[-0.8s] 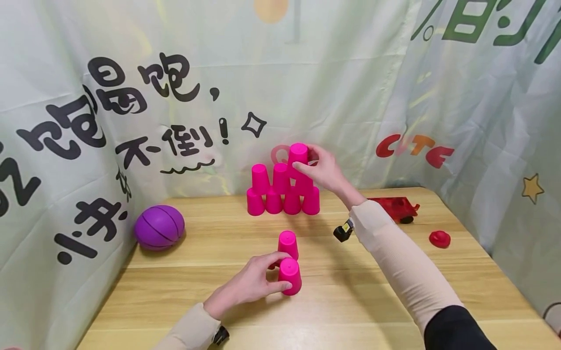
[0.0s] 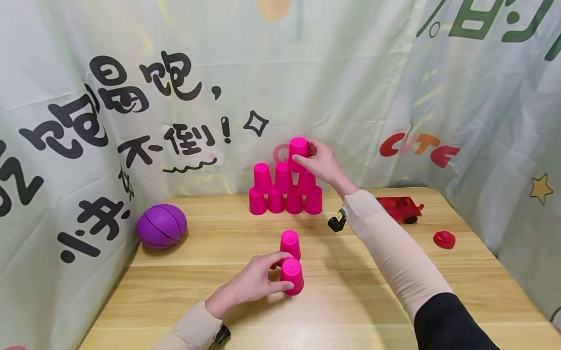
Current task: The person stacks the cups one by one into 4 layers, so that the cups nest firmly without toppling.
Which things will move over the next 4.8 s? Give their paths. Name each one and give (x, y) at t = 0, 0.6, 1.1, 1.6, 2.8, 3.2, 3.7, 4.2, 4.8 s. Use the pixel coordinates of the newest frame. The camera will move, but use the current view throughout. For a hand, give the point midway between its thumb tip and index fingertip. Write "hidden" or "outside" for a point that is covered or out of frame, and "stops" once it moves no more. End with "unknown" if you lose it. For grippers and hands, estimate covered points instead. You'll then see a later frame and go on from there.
pink plastic cup: (292, 276) (292, 276) (292, 276) (292, 276) (254, 201) (260, 178) (265, 159) (269, 156) (271, 154)
left hand: (300, 277) (301, 276) (301, 276) (301, 278) (260, 199) (266, 175) (271, 156) (274, 149) (276, 149)
right hand: (301, 150) (299, 148) (298, 149) (309, 150) (302, 228) (296, 237) (293, 243) stops

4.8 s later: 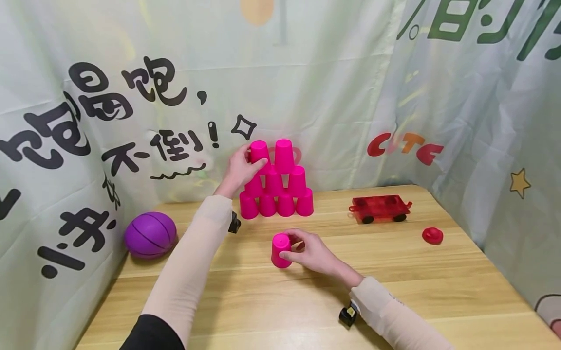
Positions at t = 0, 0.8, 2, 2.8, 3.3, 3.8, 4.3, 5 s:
pink plastic cup: (281, 250) (281, 250) (280, 249) (278, 204) (275, 159) (275, 129) (271, 126) (270, 126)
left hand: (264, 152) (241, 172) (248, 192) stops
right hand: (284, 246) (285, 246) (283, 247) (280, 202) (277, 157) (278, 127) (274, 125) (273, 124)

